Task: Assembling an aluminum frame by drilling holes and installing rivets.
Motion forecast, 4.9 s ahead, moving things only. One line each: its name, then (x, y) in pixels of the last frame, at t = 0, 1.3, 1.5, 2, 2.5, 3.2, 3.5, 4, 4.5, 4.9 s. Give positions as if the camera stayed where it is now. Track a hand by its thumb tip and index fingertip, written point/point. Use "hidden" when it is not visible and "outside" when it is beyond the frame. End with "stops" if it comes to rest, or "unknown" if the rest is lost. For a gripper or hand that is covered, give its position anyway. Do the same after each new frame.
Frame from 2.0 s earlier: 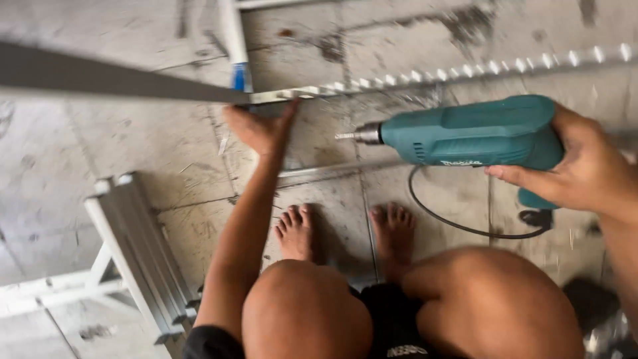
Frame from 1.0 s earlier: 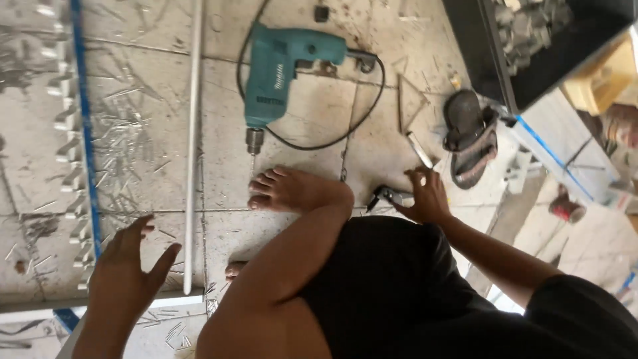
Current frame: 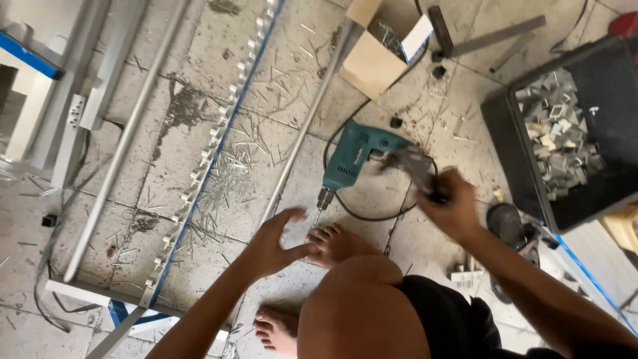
black hand riveter with yellow grips: (419, 172) (195, 314) (195, 322) (185, 316) (178, 321) (139, 292) (131, 288) (117, 307) (120, 313) (123, 300)
small silver rivet: hidden hidden hidden (152, 234) outside (57, 347) (43, 318) hidden hidden hidden
left hand: (315, 250)/(304, 211) (214, 319)/(201, 316) (213, 325)/(200, 322) (204, 320)/(184, 316) (195, 332)/(171, 329) outside/(109, 345) (95, 341)/outside (105, 284)/outside (83, 325)/outside (109, 328)/outside
right hand: (414, 193)/(435, 187) (281, 254)/(268, 247) (277, 261)/(266, 256) (205, 295)/(184, 302) outside (210, 280)/(200, 272) (156, 307)/(168, 290) (119, 312)/(164, 292) (129, 317)/(173, 293) (131, 306)/(178, 278)

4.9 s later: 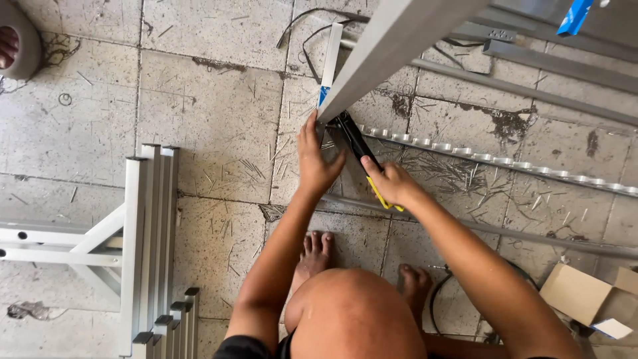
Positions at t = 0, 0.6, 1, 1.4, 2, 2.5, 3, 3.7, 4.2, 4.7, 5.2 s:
black hand riveter with yellow grips: (362, 155) (376, 160) (383, 158) (383, 152) (372, 158) (373, 159) (376, 155) (378, 159) (379, 160) (377, 152) (377, 149)
left hand: (342, 148)/(313, 113) (352, 117)/(386, 137) (366, 115)/(386, 135) (375, 107)/(391, 132) (393, 112)/(390, 137) (382, 105)/(386, 130) (375, 106)/(387, 132) (379, 105)/(392, 128) (391, 110)/(390, 132) (381, 102)/(390, 127) (369, 102)/(387, 127)
right hand: (369, 162)/(374, 189) (387, 190)/(408, 196) (379, 194)/(391, 189) (374, 191)/(385, 191) (368, 200)/(376, 190) (371, 189)/(369, 184) (395, 189)/(400, 184) (373, 178)/(383, 183) (385, 189)/(383, 182) (386, 189)/(392, 186) (383, 193)/(393, 185)

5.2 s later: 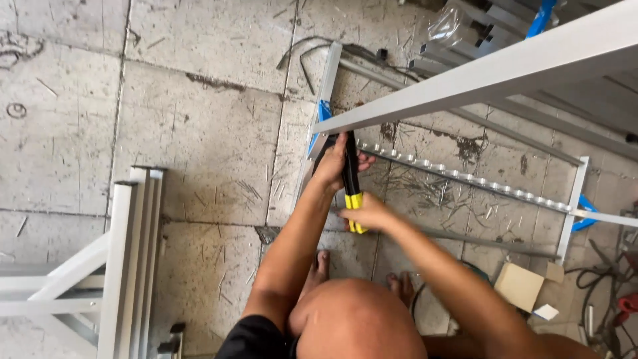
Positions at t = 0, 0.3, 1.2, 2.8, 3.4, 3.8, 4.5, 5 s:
teal Makita power drill: (475, 273) (475, 273) (475, 273) (475, 273) (437, 239) (429, 231) (333, 226) (334, 242)
black hand riveter with yellow grips: (351, 177) (353, 182) (327, 163) hidden hidden (487, 299) stops
left hand: (342, 134)/(356, 158) (340, 137)/(356, 156) (330, 132)/(351, 153) (278, 197)/(245, 173) (287, 213)/(258, 209) (292, 217)/(261, 205) (296, 216)/(272, 203) (295, 216)/(273, 204)
right hand: (350, 219)/(357, 210) (348, 214)/(357, 212) (344, 207)/(358, 205) unknown

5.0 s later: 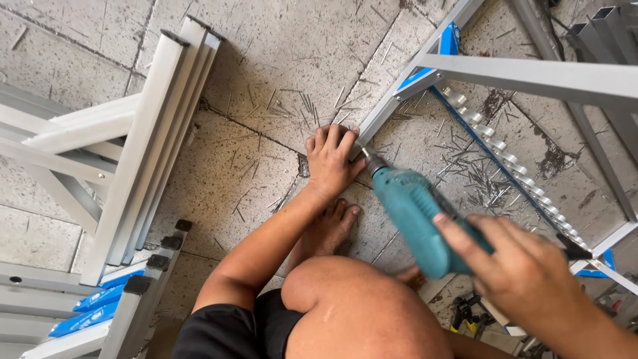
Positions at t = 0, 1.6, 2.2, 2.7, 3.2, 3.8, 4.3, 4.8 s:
teal Makita power drill: (424, 221) outside outside outside outside outside (528, 283) (428, 300)
left hand: (369, 155)/(355, 129) outside outside outside outside outside outside (432, 203)/(437, 188)
right hand: (475, 249)/(444, 213) outside outside outside outside outside (517, 308)/(535, 280) (424, 319)/(432, 299)

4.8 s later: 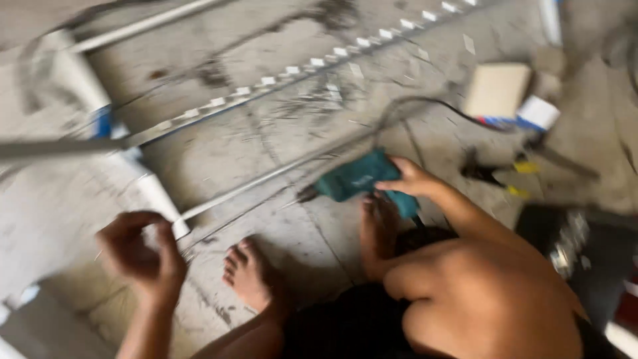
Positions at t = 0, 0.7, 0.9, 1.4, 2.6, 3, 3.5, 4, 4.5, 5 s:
teal Makita power drill: (361, 177) (331, 198) stops
black hand riveter with yellow grips: (493, 174) (473, 185) (484, 171) (306, 235) (190, 282) (207, 273) (205, 265) (157, 290) (163, 285) (153, 273)
small silver rivet: hidden hidden hidden hidden hidden hidden (163, 277) (140, 270) hidden hidden
left hand: (166, 222)/(143, 222) (272, 259)/(276, 246) (286, 258)/(287, 238) (309, 267)/(297, 242) (228, 268)/(207, 276) (239, 273)/(223, 273) (237, 262)/(232, 270) (150, 293)/(162, 272) (151, 258)/(164, 245) (129, 267)/(145, 242)
right hand: (378, 189)/(375, 165) (473, 198)/(467, 180) (471, 191)/(465, 174) (503, 113)/(493, 115) unknown

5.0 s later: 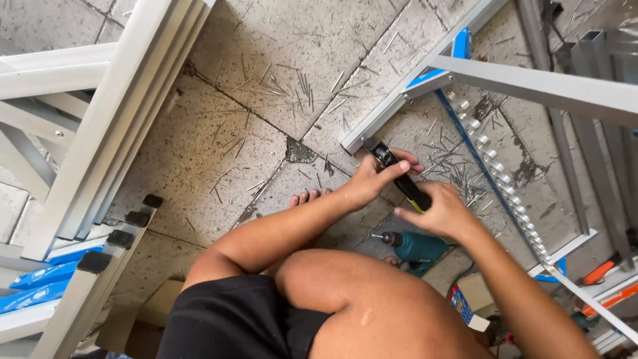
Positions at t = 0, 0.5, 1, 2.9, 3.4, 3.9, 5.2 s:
black hand riveter with yellow grips: (401, 179) (401, 180) (393, 196) (392, 243) (396, 251) (419, 248) (520, 219)
left hand: (407, 161)/(415, 161) (379, 139)/(400, 170) (370, 150)/(391, 183) (377, 264)/(381, 233) (386, 268)/(387, 240) (411, 249)/(415, 232) (583, 253)/(552, 228)
right hand: (401, 210)/(418, 198) (405, 223)/(415, 202) (400, 242)/(410, 218) unknown

